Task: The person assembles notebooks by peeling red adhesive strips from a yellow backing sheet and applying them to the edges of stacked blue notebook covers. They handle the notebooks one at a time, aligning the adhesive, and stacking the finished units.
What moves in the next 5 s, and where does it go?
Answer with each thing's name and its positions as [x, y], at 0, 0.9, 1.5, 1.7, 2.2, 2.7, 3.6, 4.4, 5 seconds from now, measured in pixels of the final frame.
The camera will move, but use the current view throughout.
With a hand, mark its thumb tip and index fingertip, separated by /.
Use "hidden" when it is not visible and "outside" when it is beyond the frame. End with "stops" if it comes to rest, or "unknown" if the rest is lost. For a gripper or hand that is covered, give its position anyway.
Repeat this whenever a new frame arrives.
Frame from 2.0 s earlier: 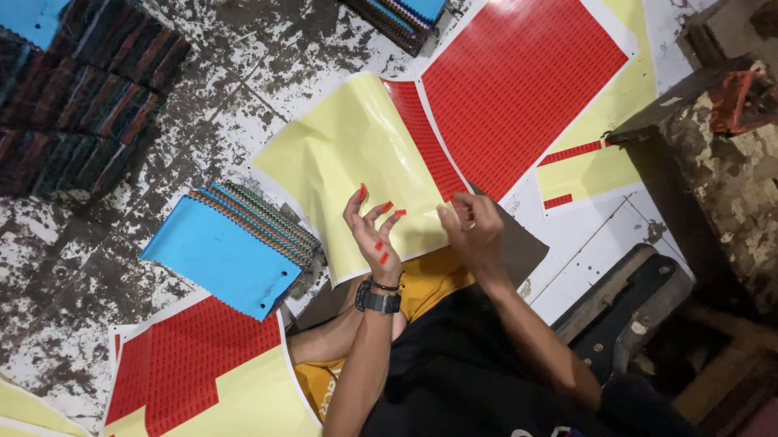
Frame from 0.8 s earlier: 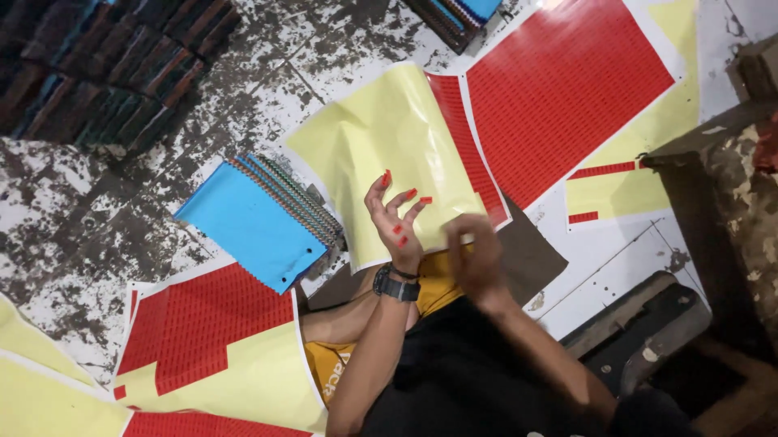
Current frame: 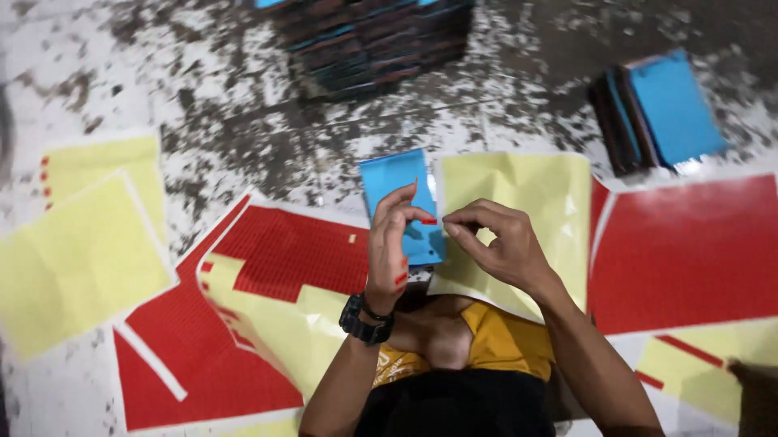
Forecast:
small red sticker: [429, 221] [387, 207] [365, 172] [364, 171] [366, 170] [369, 170] hidden hidden hidden
small red sticker: [416, 183] hidden hidden hidden hidden hidden hidden hidden [355, 184]
small red sticker: [400, 279] hidden hidden hidden hidden hidden hidden hidden [340, 229]
left hand: [397, 214]/[431, 218] [354, 214]/[372, 195] [353, 204]/[357, 189] [352, 196]/[360, 177] [348, 191]/[359, 171] [340, 202]/[334, 169] [339, 196]/[351, 178] [341, 188]/[353, 171] [339, 187]/[341, 168]
right hand: [449, 228]/[446, 222] [397, 211]/[395, 210] [374, 175]/[371, 174] [374, 175]/[372, 174] [386, 167]/[381, 151] [385, 162]/[387, 166] [375, 170]/[374, 170] [379, 163]/[383, 162] [370, 187]/[366, 180]

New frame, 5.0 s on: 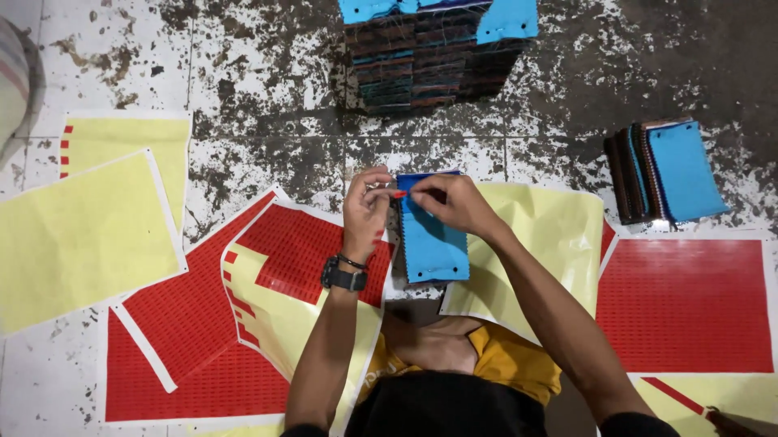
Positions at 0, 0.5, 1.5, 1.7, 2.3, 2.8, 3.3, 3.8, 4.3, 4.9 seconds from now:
small red sticker: hidden hidden hidden hidden hidden hidden hidden [401, 201] [413, 185] [415, 185]
small red sticker: hidden hidden hidden [375, 225] hidden hidden hidden [393, 213] hidden hidden
small red sticker: [378, 234] hidden hidden [374, 235] hidden hidden hidden [389, 222] hidden hidden
left hand: [382, 195]/[389, 178] [375, 203]/[390, 186] [371, 194]/[382, 176] [379, 193]/[382, 168] [371, 199]/[390, 189] [391, 198]/[405, 187] [374, 204]/[384, 184] [406, 163]/[413, 156] [376, 186]/[383, 177] [387, 194]/[388, 198]
right hand: [415, 199]/[411, 192] [416, 185]/[413, 185] [421, 183]/[430, 190] [416, 205]/[415, 199] [416, 188]/[411, 186] [413, 199]/[418, 193] [423, 177]/[426, 183] [409, 204]/[402, 201] [423, 188]/[419, 186] [424, 187]/[421, 189]

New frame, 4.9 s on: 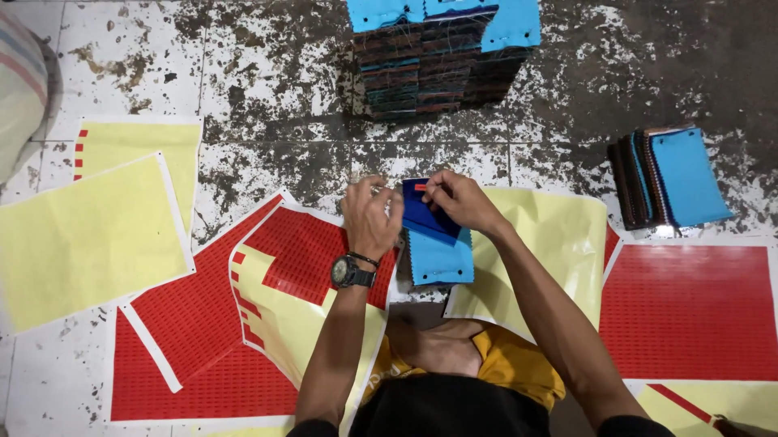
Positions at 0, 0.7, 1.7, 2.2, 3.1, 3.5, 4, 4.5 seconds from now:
small red sticker: hidden hidden hidden hidden [408, 220] [425, 201] [419, 193] [413, 186]
left hand: [392, 196]/[393, 199] [392, 201]/[405, 191] [380, 203]/[393, 186] [391, 204]/[407, 206] [402, 172]/[404, 169] [402, 187]/[405, 175] [403, 193]/[407, 192] [406, 203]/[407, 197]
right hand: [429, 189]/[426, 191] [420, 191]/[418, 190] [430, 182]/[440, 192] [436, 219]/[431, 210] [413, 221]/[410, 217] [435, 210]/[432, 207] [438, 183]/[438, 179] [418, 191]/[421, 190]

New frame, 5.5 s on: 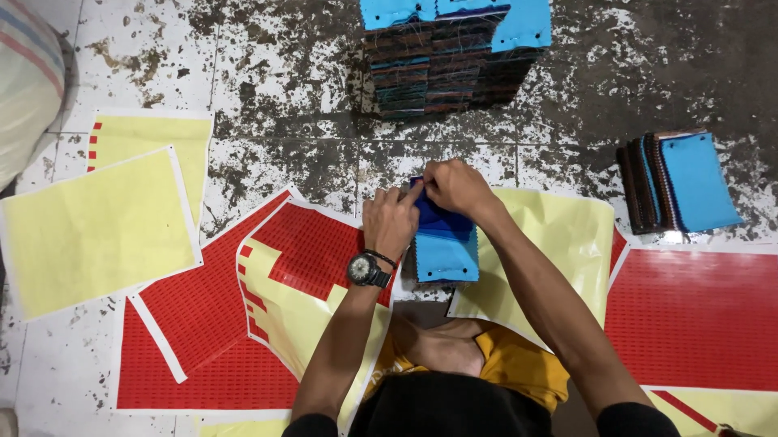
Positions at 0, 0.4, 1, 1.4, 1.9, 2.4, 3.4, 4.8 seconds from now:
small red sticker: hidden hidden hidden hidden [422, 208] [421, 188] [423, 185] hidden
left hand: [410, 204]/[419, 186] [407, 203]/[415, 189] [412, 167]/[427, 169] [398, 165]/[408, 163] [403, 165]/[413, 159] [404, 194]/[406, 190] [409, 200]/[421, 189] [405, 172]/[413, 196]
right hand: [430, 192]/[431, 188] [437, 184]/[444, 185] [428, 217]/[423, 213] [427, 214]/[424, 212] [433, 209]/[429, 209] [425, 189]/[427, 188] [442, 188]/[441, 177] [444, 207]/[438, 196]

